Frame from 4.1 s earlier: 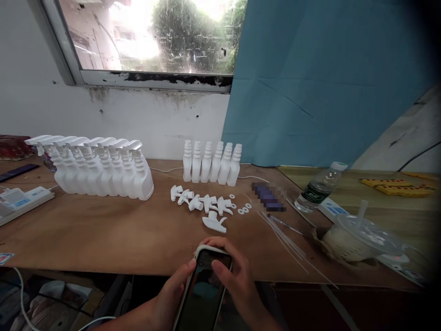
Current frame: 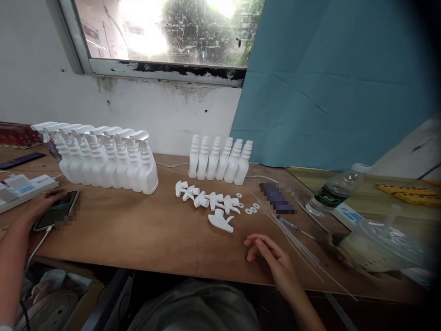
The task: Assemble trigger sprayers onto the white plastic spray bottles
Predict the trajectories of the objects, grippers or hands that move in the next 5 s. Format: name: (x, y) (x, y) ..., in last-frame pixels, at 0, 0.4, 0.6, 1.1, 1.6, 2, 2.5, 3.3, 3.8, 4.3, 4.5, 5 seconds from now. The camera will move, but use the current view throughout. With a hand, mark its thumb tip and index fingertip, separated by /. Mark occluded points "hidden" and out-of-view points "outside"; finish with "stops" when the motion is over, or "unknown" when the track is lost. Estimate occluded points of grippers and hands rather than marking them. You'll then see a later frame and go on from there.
smartphone in a pale case: (56, 211) (56, 211) (55, 210) (65, 206) stops
white trigger sprayer head: (181, 188) (181, 188) (181, 188) (181, 188) (178, 189) (202, 214) (207, 231) stops
small white ring gasket: (247, 211) (247, 211) (247, 211) (247, 211) (244, 205) (254, 207) (211, 225) hidden hidden hidden hidden hidden
thin translucent dip tube: hidden hidden hidden hidden hidden hidden hidden hidden (278, 221) (287, 217) (268, 186) (237, 185)
left hand: (69, 186)/(65, 194) (68, 183)/(64, 192) (64, 187)/(61, 194) (165, 184)/(167, 175) (181, 193)/(183, 183) (200, 213)/(201, 204) (206, 236)/(207, 227) (204, 240)/(211, 237) (204, 240)/(207, 231) (206, 241)/(210, 223) stops
right hand: (257, 240)/(249, 240) (257, 239)/(249, 240) (256, 240)/(248, 241) (254, 212)/(248, 208) (244, 207)/(242, 207) (244, 206)/(243, 208) (220, 235)/(209, 232) (213, 237)/(206, 233) (277, 222)/(272, 220) (293, 217)/(288, 218) (262, 201)/(261, 199) (228, 196)/(226, 214)

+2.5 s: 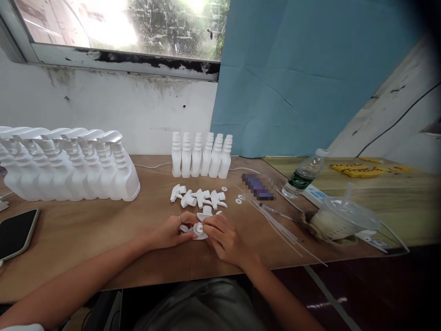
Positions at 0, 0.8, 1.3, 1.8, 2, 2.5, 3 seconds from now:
thin translucent dip tube: hidden hidden (261, 209) (268, 204) (251, 179) (222, 181) (218, 184)
left hand: (196, 236)/(197, 227) (195, 241)/(201, 236) (195, 240)/(196, 231) (197, 241)/(199, 222) (198, 241)/(200, 225) (197, 241)/(199, 226) (196, 239)/(197, 230)
right hand: (210, 233)/(199, 232) (204, 237)/(196, 233) (260, 210)/(256, 209) (273, 204)/(269, 204) (247, 194)/(245, 192) (215, 194)/(214, 212) (210, 198)/(210, 215)

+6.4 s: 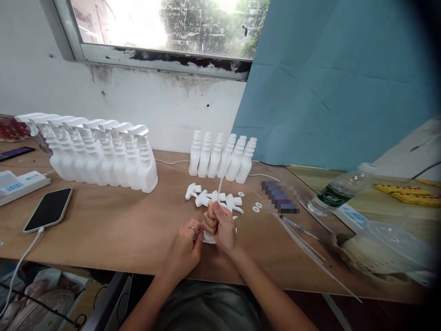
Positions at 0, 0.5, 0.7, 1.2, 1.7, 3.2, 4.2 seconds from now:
white trigger sprayer head: (207, 236) (207, 237) (207, 237) (207, 238) (216, 226) (339, 193) (222, 167)
white plastic spray bottle: (195, 156) (195, 156) (195, 156) (195, 156) (195, 156) (196, 170) (219, 217)
thin translucent dip tube: (218, 193) (216, 191) (213, 190) (202, 192) (210, 189) (266, 178) hidden
left hand: (202, 231)/(206, 236) (201, 233)/(204, 239) (201, 232)/(204, 238) (200, 233)/(204, 237) (212, 222)/(211, 225) (185, 177)/(192, 165) (207, 222)/(205, 207)
right hand: (217, 202)/(217, 221) (214, 202)/(214, 221) (211, 201)/(213, 220) (203, 206)/(209, 224) (235, 219)/(239, 194) (307, 192)/(321, 182) (224, 183)/(227, 170)

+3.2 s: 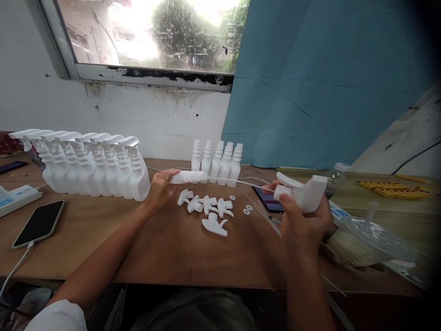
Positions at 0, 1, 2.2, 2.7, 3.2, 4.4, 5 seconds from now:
white trigger sprayer head: (303, 192) (203, 173) (207, 177) (206, 178) (205, 178) (204, 179) (207, 183)
white plastic spray bottle: (185, 177) (203, 221) (203, 224) (202, 225) (200, 225) (198, 225) (202, 235)
left hand: (175, 184)/(182, 173) (195, 227)/(193, 212) (207, 179)/(205, 172) (206, 180)/(204, 172) (204, 179)/(203, 174) (201, 180)/(201, 174) (184, 208)/(183, 193)
right hand: (278, 192)/(290, 183) (204, 188)/(208, 176) (206, 193)/(207, 180) (202, 192)/(204, 179) (200, 192)/(201, 182) (204, 192)/(199, 183) (205, 201)/(197, 194)

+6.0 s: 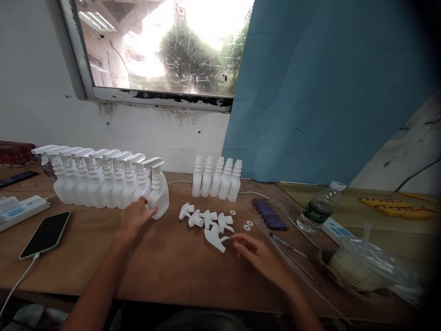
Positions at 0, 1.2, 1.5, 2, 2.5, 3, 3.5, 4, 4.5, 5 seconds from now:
white trigger sprayer head: (186, 211) (188, 212) (184, 225) (204, 257) (204, 263) stops
small white ring gasket: (247, 227) (247, 227) (240, 240) (222, 253) (208, 264) hidden hidden hidden hidden hidden
small white ring gasket: hidden hidden hidden hidden hidden hidden (242, 211) (237, 226) stops
left hand: (156, 208)/(147, 206) (186, 230)/(191, 216) (180, 239)/(182, 235) (196, 257)/(199, 257) (198, 265)/(203, 261) (197, 265)/(205, 260) (197, 265)/(204, 261) stops
right hand: (237, 243)/(232, 241) (248, 245)/(243, 233) (245, 246)/(241, 237) (237, 246)/(235, 247) (215, 266)/(205, 261) (235, 233)/(232, 233) (249, 211)/(249, 217) (247, 215)/(247, 221) (212, 271)/(207, 263) (211, 268)/(205, 266)

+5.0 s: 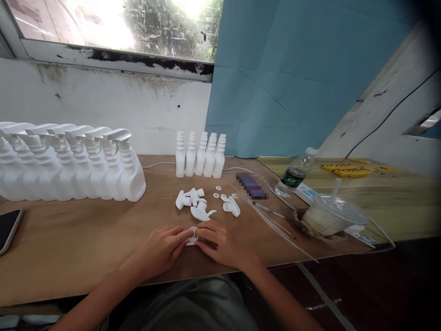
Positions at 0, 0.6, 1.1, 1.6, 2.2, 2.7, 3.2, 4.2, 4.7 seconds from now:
thin translucent dip tube: hidden hidden (262, 211) (243, 162) (196, 196) (210, 183) (203, 189) stops
left hand: (185, 241)/(194, 237) (183, 241)/(193, 240) (181, 236)/(188, 222) (182, 238)/(189, 231) (184, 238)/(189, 234) stops
right hand: (199, 241)/(193, 240) (216, 225)/(210, 216) (263, 211)/(261, 214) (235, 194)/(235, 189) (193, 202)/(190, 193) (207, 193)/(207, 216) (202, 198)/(203, 220) (204, 194)/(203, 215) (203, 194)/(202, 214)

